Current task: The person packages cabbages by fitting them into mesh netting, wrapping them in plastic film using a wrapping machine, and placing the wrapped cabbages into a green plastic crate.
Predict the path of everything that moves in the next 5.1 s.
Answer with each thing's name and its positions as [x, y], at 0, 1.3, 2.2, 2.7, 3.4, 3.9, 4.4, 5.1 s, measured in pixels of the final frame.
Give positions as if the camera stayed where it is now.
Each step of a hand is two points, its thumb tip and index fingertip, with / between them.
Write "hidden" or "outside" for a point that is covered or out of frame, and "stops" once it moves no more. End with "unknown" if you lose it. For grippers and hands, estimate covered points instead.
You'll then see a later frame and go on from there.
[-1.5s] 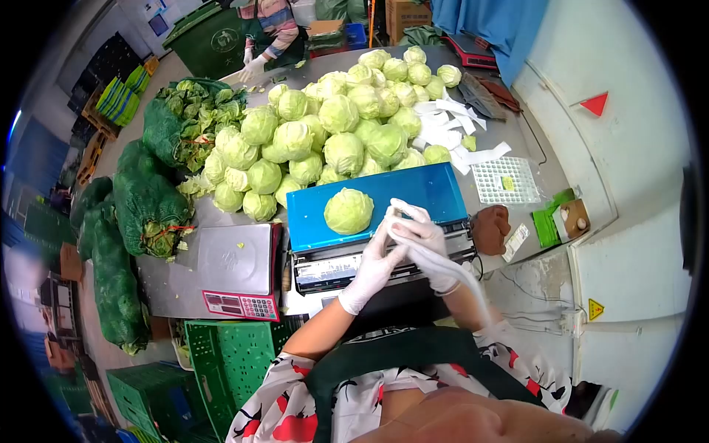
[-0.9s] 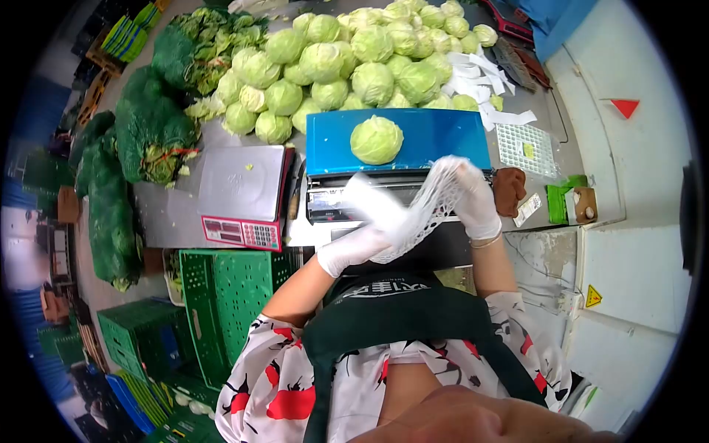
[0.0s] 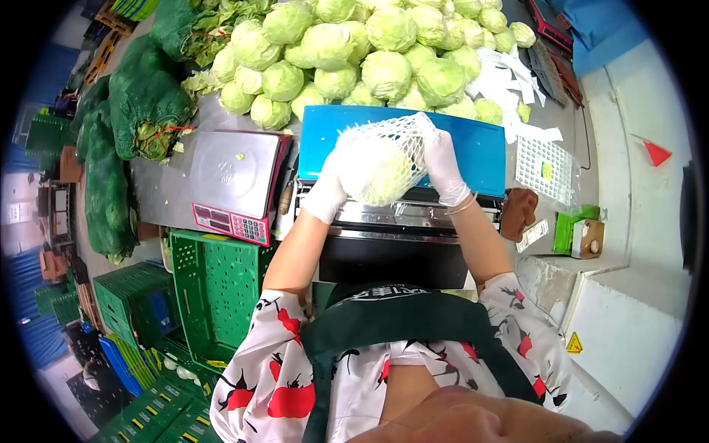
green cabbage: [379, 172] [408, 161] [403, 247] [381, 276] [368, 301] [327, 316] [234, 289] hidden
white mesh net sleeve: [385, 155] [408, 159] [403, 241] [380, 273] [369, 299] [327, 316] [234, 289] hidden
clear plastic wrap film: [393, 216] [390, 213] [395, 226] [381, 258] [399, 215] stops
left hand: [350, 134]/[375, 136] [339, 216]/[343, 203] [393, 248]/[383, 220] [352, 288]/[358, 274] [348, 305]/[350, 301] [314, 292]/[355, 287] [214, 284]/[228, 276] [453, 104]/[454, 51]
right hand: [413, 124]/[401, 134] [449, 217]/[447, 210] [421, 248]/[415, 230] [407, 289]/[401, 281] [364, 291]/[355, 289] [382, 299]/[378, 295] [526, 150]/[525, 146] [524, 120]/[522, 114]

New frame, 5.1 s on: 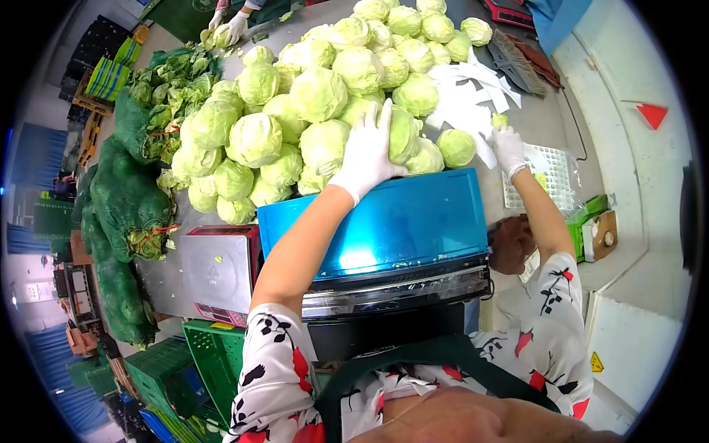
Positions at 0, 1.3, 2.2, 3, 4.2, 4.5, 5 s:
green cabbage: [397, 134] [347, 306] [375, 259] [372, 260] [373, 270] [365, 381] [361, 369]
white mesh net sleeve: [483, 146] [342, 412] [361, 275] [364, 266] [367, 281] [368, 375] [361, 366]
clear plastic wrap film: [393, 293] [393, 293] [393, 293] [393, 293] [387, 281] [379, 331] [367, 338]
left hand: [403, 166]/[386, 103] [333, 348]/[354, 340] [335, 222]/[355, 224] [274, 234]/[270, 216] [374, 284]/[362, 225] [360, 372]/[371, 345] [341, 376]/[342, 356]
right hand: [500, 138]/[497, 131] [384, 380]/[368, 364] [418, 221]/[408, 217] [390, 267]/[404, 232] [392, 280]/[401, 224] [390, 369]/[386, 352] [410, 367]/[408, 361]

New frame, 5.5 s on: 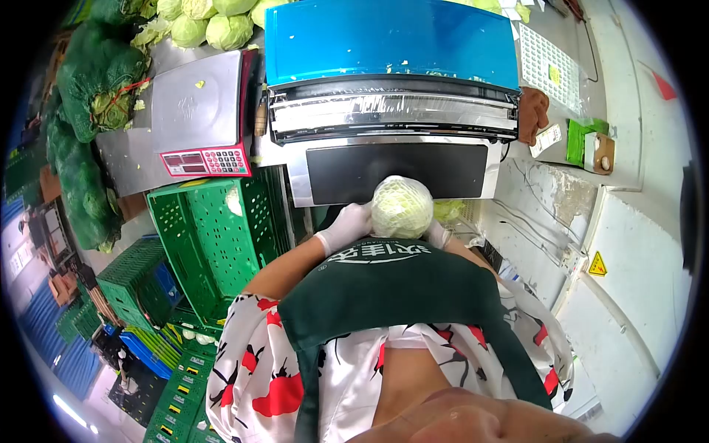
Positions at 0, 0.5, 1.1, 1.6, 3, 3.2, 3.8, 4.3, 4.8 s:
green cabbage: [401, 207] [394, 222] [218, 226] hidden [242, 257] stops
green cabbage: outside outside outside outside [172, 109] [172, 109] [172, 109] [196, 131] [360, 20]
white mesh net sleeve: [401, 205] [394, 222] [218, 226] hidden [242, 257] stops
white mesh net sleeve: hidden hidden hidden [513, 2] [177, 168] [209, 255] [174, 126] [165, 128] [351, 11]
left hand: [374, 217]/[373, 213] [391, 180]/[414, 164] [187, 223]/[196, 212] outside [243, 138]/[251, 123] [191, 163]/[208, 139] [183, 136]/[186, 126] [183, 120]/[198, 95] [335, 24]/outside
right hand: [402, 208]/[397, 203] [401, 186]/[395, 166] [517, 38]/[520, 47] [515, 18]/[519, 21] [277, 70]/[265, 63] [273, 136]/[261, 137] [216, 53]/[221, 51] [198, 64]/[212, 70] [389, 28]/[400, 1]

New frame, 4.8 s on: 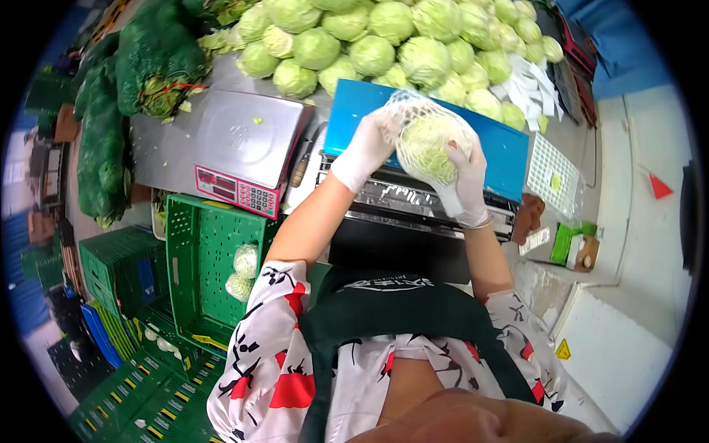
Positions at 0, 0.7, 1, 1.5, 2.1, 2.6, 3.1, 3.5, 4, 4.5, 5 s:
green cabbage: [430, 146] [460, 161] [460, 161] [442, 156] [400, 262] [392, 276] [394, 302] [316, 249] [203, 263] stops
small green cabbage: [294, 10] [294, 10] [294, 10] [294, 10] [294, 10] [294, 10] [294, 10] [294, 10] [294, 10] outside [287, 34]
white mesh net sleeve: [429, 142] [458, 161] [458, 161] [441, 156] [400, 259] [392, 276] [394, 302] [316, 249] hidden hidden hidden
white mesh net sleeve: hidden hidden hidden hidden hidden hidden hidden hidden hidden [527, 102] [571, 110]
clear plastic wrap film: [404, 197] [416, 204] [432, 248] [429, 187] [395, 243] [387, 279] [412, 199] stops
left hand: [401, 127]/[416, 106] [359, 194]/[352, 167] [350, 266]/[360, 237] [434, 170]/[429, 128] [380, 261]/[388, 262] [350, 271]/[356, 270] [390, 251]/[400, 236] [298, 242]/[315, 232] [207, 214]/[202, 214] [350, 4]/outside [308, 54]/[263, 21]
right hand: [440, 145]/[453, 121] [476, 215]/[487, 203] [522, 282]/[523, 275] [450, 180]/[456, 140] [424, 265]/[407, 265] [435, 286]/[431, 289] [387, 289]/[374, 277] [459, 226]/[467, 208] [544, 121]/[548, 117] [531, 106]/[536, 107] [603, 117]/[602, 110]

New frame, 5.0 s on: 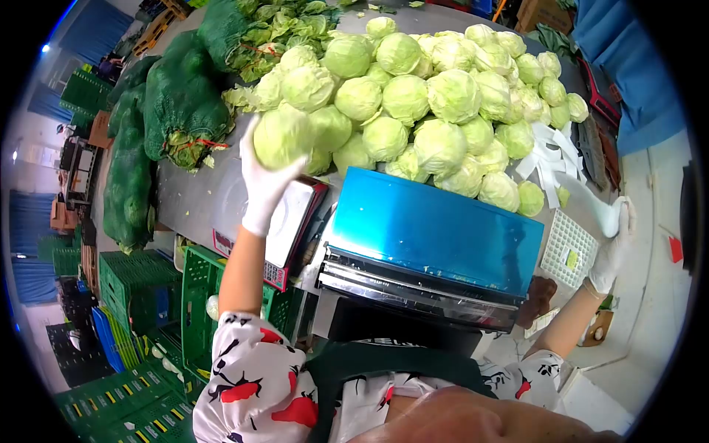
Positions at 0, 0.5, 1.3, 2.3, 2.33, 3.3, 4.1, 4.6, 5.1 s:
small green cabbage: [284, 137] [262, 213] [266, 212] [266, 212] [266, 212] [270, 212] [261, 211] [417, 231] [417, 225]
green cabbage: [530, 198] [530, 198] [530, 198] [530, 198] [530, 198] [530, 198] [559, 199] [480, 274] [325, 258]
white mesh net sleeve: [589, 202] [321, 240] [278, 338] [305, 318] [305, 314] [519, 266] [542, 219] [472, 332] [367, 347]
left hand: [306, 158]/[262, 117] [271, 236]/[243, 210] [285, 298]/[291, 274] [277, 275]/[284, 271] [279, 275]/[285, 271] [268, 223]/[239, 201] [257, 210]/[262, 194] [424, 261]/[416, 210] [315, 283]/[317, 246]
right hand: [623, 210]/[624, 199] [381, 259]/[372, 246] [281, 292]/[283, 288] [342, 301]/[330, 297] [350, 295]/[337, 291] [504, 232]/[490, 231] [574, 205]/[562, 195] [489, 293]/[494, 237] [361, 315]/[394, 256]

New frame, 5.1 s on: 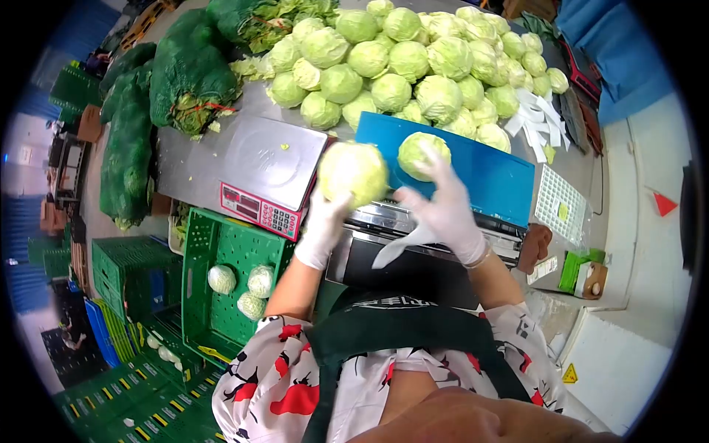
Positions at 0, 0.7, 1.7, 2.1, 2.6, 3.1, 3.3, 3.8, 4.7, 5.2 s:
small green cabbage: [422, 155] [422, 155] [422, 155] [422, 155] [422, 155] [422, 155] [422, 155] [422, 155] [315, 138] [340, 118]
green cabbage: [352, 174] [271, 161] [271, 161] [271, 161] [271, 161] [277, 196] [302, 221] [447, 204] [461, 177] [444, 175]
white mesh net sleeve: [405, 241] [370, 250] [359, 169] [313, 195] [282, 179] [278, 187] [305, 214] [446, 195] [461, 173] [444, 171]
left hand: [347, 192]/[343, 167] [326, 196]/[322, 173] [323, 211]/[347, 207] [274, 213]/[294, 200] [254, 191]/[253, 188] [258, 184]/[275, 173] [274, 202]/[295, 189] [420, 178]/[436, 162] [331, 135]/[301, 127] [352, 124]/[321, 104]
right hand: [399, 203]/[423, 152] [383, 183]/[373, 177] [358, 199]/[347, 191] [347, 193]/[333, 187] [305, 148]/[311, 146] [279, 156]/[284, 164] [315, 176]/[310, 181] [457, 214]/[465, 175] [469, 175]/[481, 170] [456, 177]/[462, 168]

